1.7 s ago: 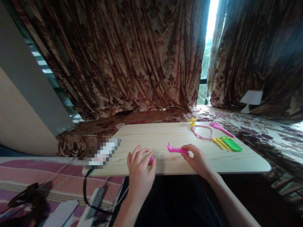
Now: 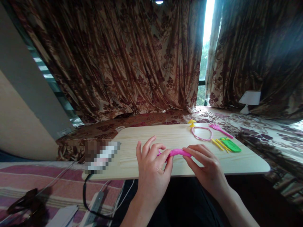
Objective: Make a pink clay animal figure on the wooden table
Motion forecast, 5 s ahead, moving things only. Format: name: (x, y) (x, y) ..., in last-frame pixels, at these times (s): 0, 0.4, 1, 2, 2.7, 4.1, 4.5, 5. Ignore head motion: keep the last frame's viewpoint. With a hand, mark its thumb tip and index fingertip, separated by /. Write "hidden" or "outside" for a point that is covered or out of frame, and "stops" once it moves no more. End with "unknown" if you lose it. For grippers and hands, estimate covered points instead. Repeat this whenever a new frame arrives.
long pink clay animal figure: (175, 152) (175, 150) (179, 145) (183, 148) stops
pink clay lump: hidden hidden (152, 164) (171, 170) hidden hidden (157, 174) (155, 173)
left hand: (170, 155)/(174, 154) (171, 152)/(173, 151) (149, 160)/(149, 152) (162, 163)/(173, 156) (152, 162)/(163, 149) (142, 167)/(160, 151) (145, 163)/(169, 150) (142, 153)/(157, 140)
right hand: (187, 158)/(181, 149) (182, 155)/(178, 143) (183, 147)/(181, 144) (171, 158)/(170, 144) (145, 177)/(146, 150) (147, 167)/(152, 138) (152, 161)/(156, 135) (139, 198)/(140, 158)

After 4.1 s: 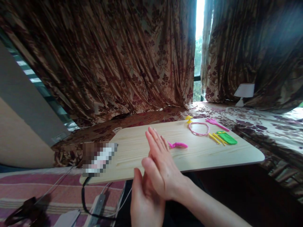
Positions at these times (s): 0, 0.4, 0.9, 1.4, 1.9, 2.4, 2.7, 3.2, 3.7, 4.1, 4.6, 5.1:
pink clay lump: hidden (154, 172) (152, 172) (150, 171) (161, 161) (164, 169) (165, 169) (172, 172) (186, 156) (181, 156) (174, 163) (173, 163)
small pink clay piece: hidden hidden hidden hidden hidden hidden hidden hidden (148, 166) (148, 153) (145, 152) (145, 152)
left hand: (137, 167)/(156, 149) (140, 163)/(164, 148) (137, 152)/(152, 139) unknown
right hand: (142, 167)/(145, 137) (147, 160)/(150, 133) (135, 199)/(134, 158) (140, 182)/(143, 148) (159, 146)/(161, 129) (176, 176)/(162, 162) (172, 172)/(165, 171) (171, 175)/(168, 180) (186, 158)/(184, 158) (183, 157)/(180, 156) (178, 164)/(174, 161) (180, 165)/(177, 163)

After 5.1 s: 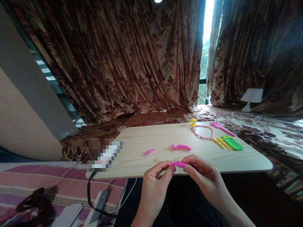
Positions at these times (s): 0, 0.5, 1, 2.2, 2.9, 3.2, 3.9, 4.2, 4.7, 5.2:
pink clay lump: (178, 165) (177, 168) (176, 167) (173, 163) (174, 169) (172, 167) (158, 174) (150, 177) hidden hidden
left hand: (174, 167)/(176, 162) (177, 168)/(183, 168) (176, 169)/(178, 166) (172, 166)/(177, 167) (173, 167)/(179, 171) (169, 164)/(178, 164) (153, 157)/(165, 145) (141, 156)/(153, 144) (148, 157)/(158, 144) unknown
right hand: (185, 167)/(182, 165) (182, 172)/(176, 165) (181, 169)/(175, 165) (179, 167)/(173, 166) (179, 170)/(171, 166) (176, 167)/(168, 168) (141, 209)/(137, 170) (148, 187)/(148, 158) (143, 195)/(135, 170) (144, 197)/(139, 166)

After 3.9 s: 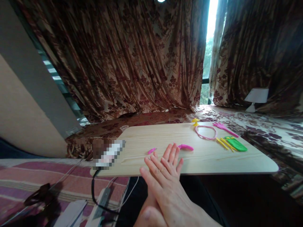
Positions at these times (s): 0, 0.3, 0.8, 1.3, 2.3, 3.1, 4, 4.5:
pink clay lump: (161, 172) (154, 175) hidden hidden hidden hidden (158, 185) hidden
left hand: (156, 155)/(169, 144) (144, 154)/(156, 143) (152, 156)/(161, 143) unknown
right hand: (145, 206)/(141, 168) (152, 185)/(151, 156) (147, 193)/(139, 168) (148, 194)/(143, 164) (140, 182)/(141, 153) (147, 202)/(138, 177) (158, 191)/(151, 166) (149, 202)/(142, 175)

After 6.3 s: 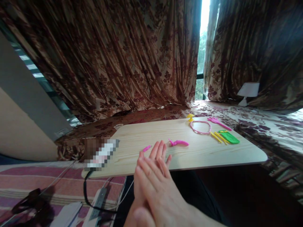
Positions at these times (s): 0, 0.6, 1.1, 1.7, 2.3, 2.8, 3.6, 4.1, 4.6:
pink clay lump: hidden (168, 161) (168, 167) (168, 174) (176, 155) (174, 153) (175, 156) stops
left hand: (146, 152)/(160, 141) (171, 167)/(171, 157) (153, 151)/(162, 150) (158, 154)/(170, 146) (169, 155)/(172, 151) (173, 154)/(174, 154) (158, 154)/(161, 147) (156, 152)/(159, 146) (155, 152)/(158, 147)
right hand: (139, 199)/(134, 165) (175, 148)/(168, 140) (173, 168)/(167, 171) (169, 151)/(163, 148) (179, 156)/(174, 153) (183, 159)/(175, 152) unknown

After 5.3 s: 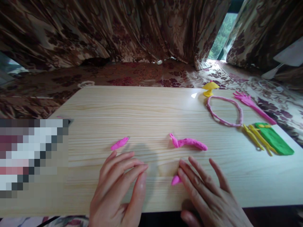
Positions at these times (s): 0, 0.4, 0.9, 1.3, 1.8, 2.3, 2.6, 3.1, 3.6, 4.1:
pink clay lump: (178, 180) (179, 186) (193, 191) (185, 183) (182, 182) (173, 180) (172, 182) (178, 181) (178, 179) (176, 176)
left hand: (140, 179)/(148, 170) (171, 194)/(178, 186) (179, 190)/(185, 189) (173, 187)/(181, 186) (152, 185)/(162, 178) (151, 187)/(161, 179) (150, 186)/(161, 179) (151, 186)/(161, 179) (151, 186)/(162, 179) (150, 188)/(162, 173)
right hand: (184, 208)/(178, 179) (196, 204)/(183, 186) (212, 198)/(198, 184) (202, 199)/(188, 190) (188, 206)/(179, 187) (182, 214)/(174, 186) (180, 211)/(171, 184) (182, 208)/(170, 188) (175, 212)/(167, 186) (174, 214)/(166, 185)

